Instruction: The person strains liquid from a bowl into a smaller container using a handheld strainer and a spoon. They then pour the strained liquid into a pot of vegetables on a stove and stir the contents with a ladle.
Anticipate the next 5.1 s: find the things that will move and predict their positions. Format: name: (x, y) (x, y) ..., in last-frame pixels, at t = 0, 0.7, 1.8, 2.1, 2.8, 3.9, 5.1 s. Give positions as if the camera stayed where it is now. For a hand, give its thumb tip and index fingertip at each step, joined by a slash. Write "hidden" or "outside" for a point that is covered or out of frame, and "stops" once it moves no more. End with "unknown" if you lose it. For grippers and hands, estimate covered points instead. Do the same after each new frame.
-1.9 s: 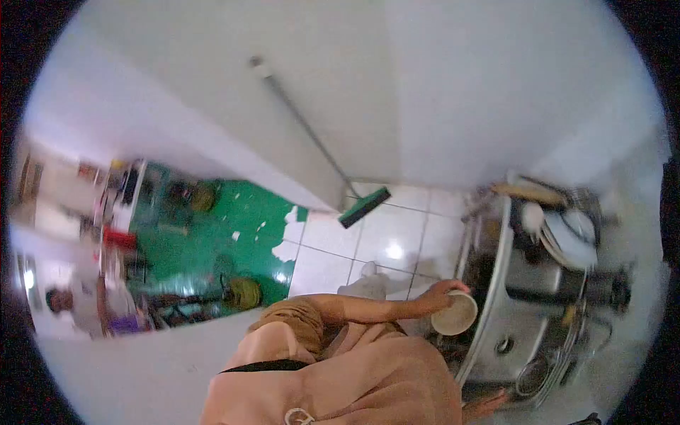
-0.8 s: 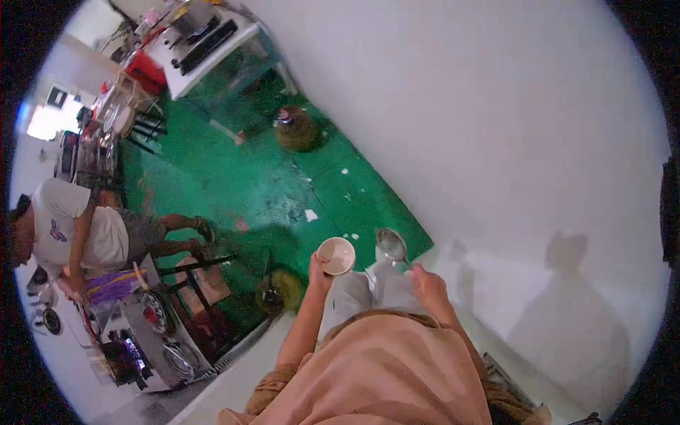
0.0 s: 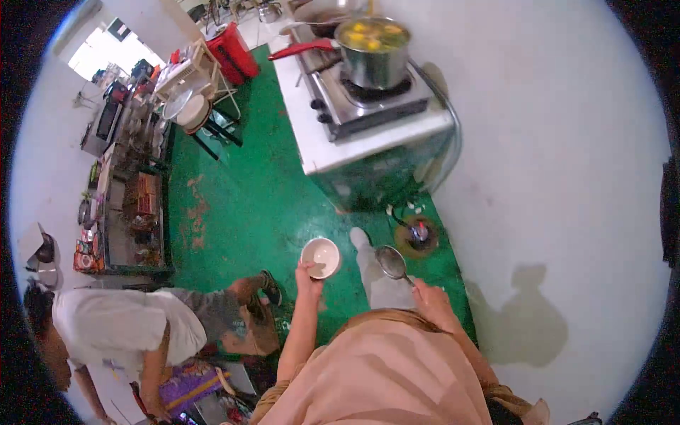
small beige bowl: (320, 258) (207, 114) (259, 22) (263, 18) (259, 23) (277, 35) (269, 16)
metal mesh strainer: (391, 262) (246, 120) (282, 35) (285, 28) (278, 47) (275, 53) (274, 24)
left hand: (311, 263)/(307, 251) (210, 131)/(212, 129) (263, 32)/(268, 31) (266, 28)/(272, 28) (265, 36)/(272, 37) (276, 48)/(281, 50) (265, 27)/(265, 32)
right hand: (414, 290)/(416, 287) (251, 131)/(256, 135) (269, 39)/(268, 44) (272, 32)/(269, 36) (264, 47)/(269, 53) (259, 55)/(262, 59) (293, 35)/(296, 33)

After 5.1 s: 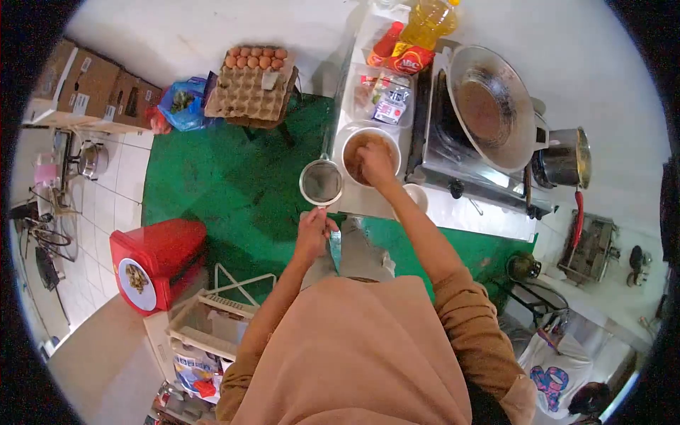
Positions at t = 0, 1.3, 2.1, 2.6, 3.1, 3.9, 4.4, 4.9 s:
right hand: (363, 162)/(359, 152) (365, 160)/(360, 154) (378, 159)/(368, 149) (375, 161)/(368, 151) (362, 165)/(362, 151) (375, 164)/(369, 153) (375, 169)/(366, 152) (379, 164)/(375, 158)

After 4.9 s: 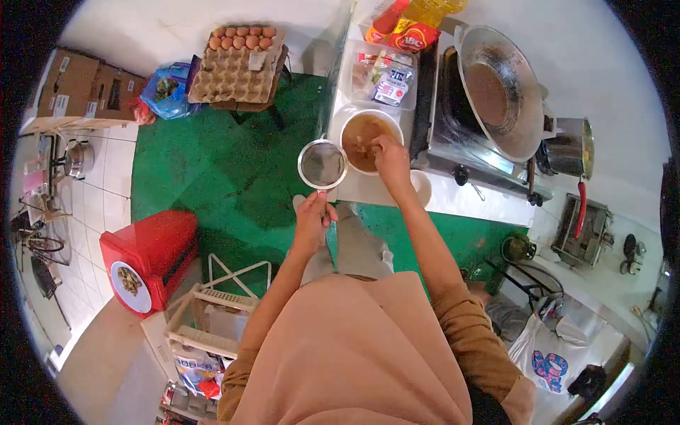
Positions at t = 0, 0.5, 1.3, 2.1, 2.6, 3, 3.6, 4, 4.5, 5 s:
metal mesh strainer: (322, 164) (315, 146) (322, 118) (294, 127) (335, 142) (384, 183) (417, 198) (416, 196) stops
large white bowl: (371, 141) (371, 141) (371, 142) (352, 148) (396, 181) (453, 212) (460, 219) (455, 214) (454, 209) (453, 206)
left hand: (323, 192)/(334, 191) (335, 177)/(334, 171) (349, 152)/(338, 142) (325, 164)/(319, 152) (355, 188)/(348, 173) (383, 216)/(386, 212) (411, 226)/(414, 224) (411, 224)/(413, 221) (410, 221)/(411, 216) (409, 221)/(412, 214)
right hand: (381, 149)/(376, 143) (385, 148)/(385, 144) (394, 161)/(403, 153) (374, 164)/(380, 130) (412, 207)/(423, 172) (464, 238)/(474, 207) (470, 241)/(481, 213) (467, 237)/(479, 208) (467, 232)/(481, 202) (467, 230)/(480, 197)

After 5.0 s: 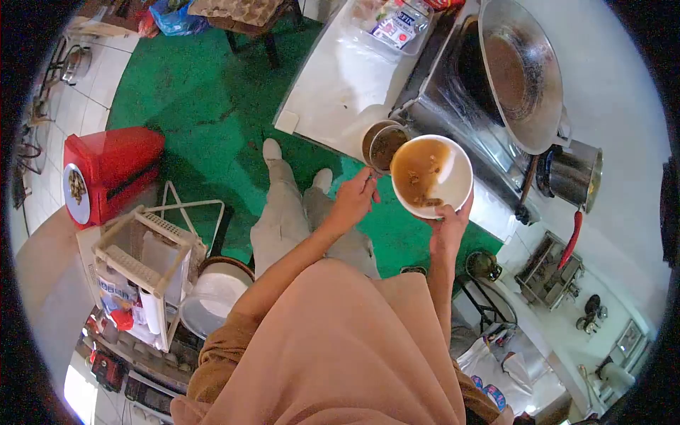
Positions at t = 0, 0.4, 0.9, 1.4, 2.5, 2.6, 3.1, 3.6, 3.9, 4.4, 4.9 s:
large white bowl: (431, 176) (428, 174) (427, 171) (439, 177) (446, 180) (446, 180) (448, 180) (449, 180) (446, 180) stops
left hand: (373, 179)/(379, 173) (372, 179)/(375, 173) (371, 179)/(373, 174) (380, 184)/(380, 179) (384, 193)/(384, 175) (384, 193)/(384, 175) (378, 190)/(381, 174) (378, 189)/(382, 175) stops
right hand: (441, 210)/(467, 178) (437, 209)/(464, 173) (436, 204)/(462, 171) (445, 211)/(467, 181) (453, 215)/(469, 185) (453, 214)/(469, 186) (454, 214)/(469, 187) (455, 214)/(471, 186) (453, 212)/(469, 187) (453, 213)/(469, 186) (447, 214)/(465, 188)

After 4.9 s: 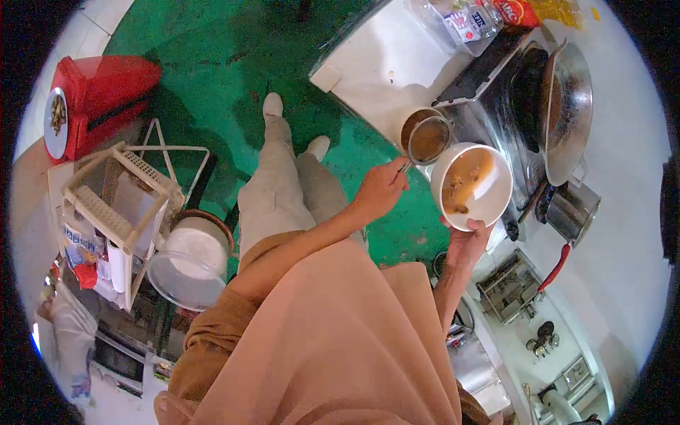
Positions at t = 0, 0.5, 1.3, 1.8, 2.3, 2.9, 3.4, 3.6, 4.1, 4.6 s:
large white bowl: (472, 186) (469, 187) (466, 182) (468, 180) (467, 176) (468, 173) (470, 173) (473, 178) (483, 184) (477, 160)
right hand: (472, 220)/(489, 198) (469, 221)/(488, 199) (463, 217)/(487, 193) (467, 214)/(490, 190) (468, 211)/(494, 187) (470, 206)/(498, 184) (473, 206)/(496, 185) (477, 209)/(492, 188) (485, 218)/(496, 197) (485, 199)/(493, 175)

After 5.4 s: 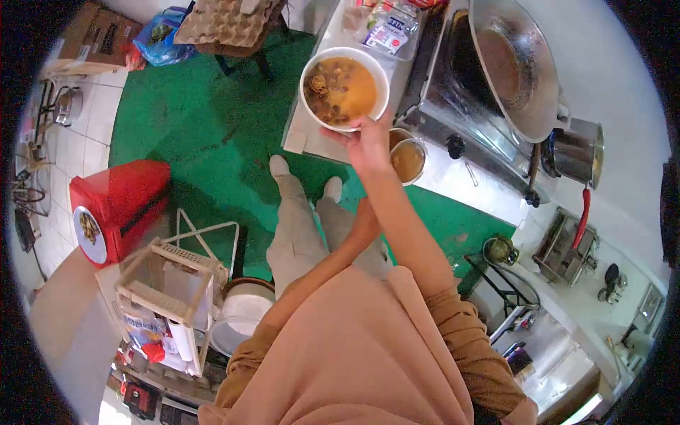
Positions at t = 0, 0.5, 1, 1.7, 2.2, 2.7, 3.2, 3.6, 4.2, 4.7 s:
metal spoon: (471, 173) (471, 173) (471, 173) (462, 179) (457, 182) (426, 177) (414, 169) (413, 168) (408, 172) (412, 163)
left hand: (397, 207)/(394, 195) (392, 206)/(386, 187) (382, 198)/(382, 185) (388, 193)/(395, 183) (384, 193)/(392, 182) stops
right hand: (353, 123)/(374, 93) (353, 123)/(382, 101) (356, 118)/(376, 106) (463, 175)/(473, 163) (457, 188)/(457, 192) (439, 207)/(438, 191) (429, 198)/(422, 180) (428, 196)/(422, 179) (425, 197)/(420, 181) (427, 192)/(423, 176)

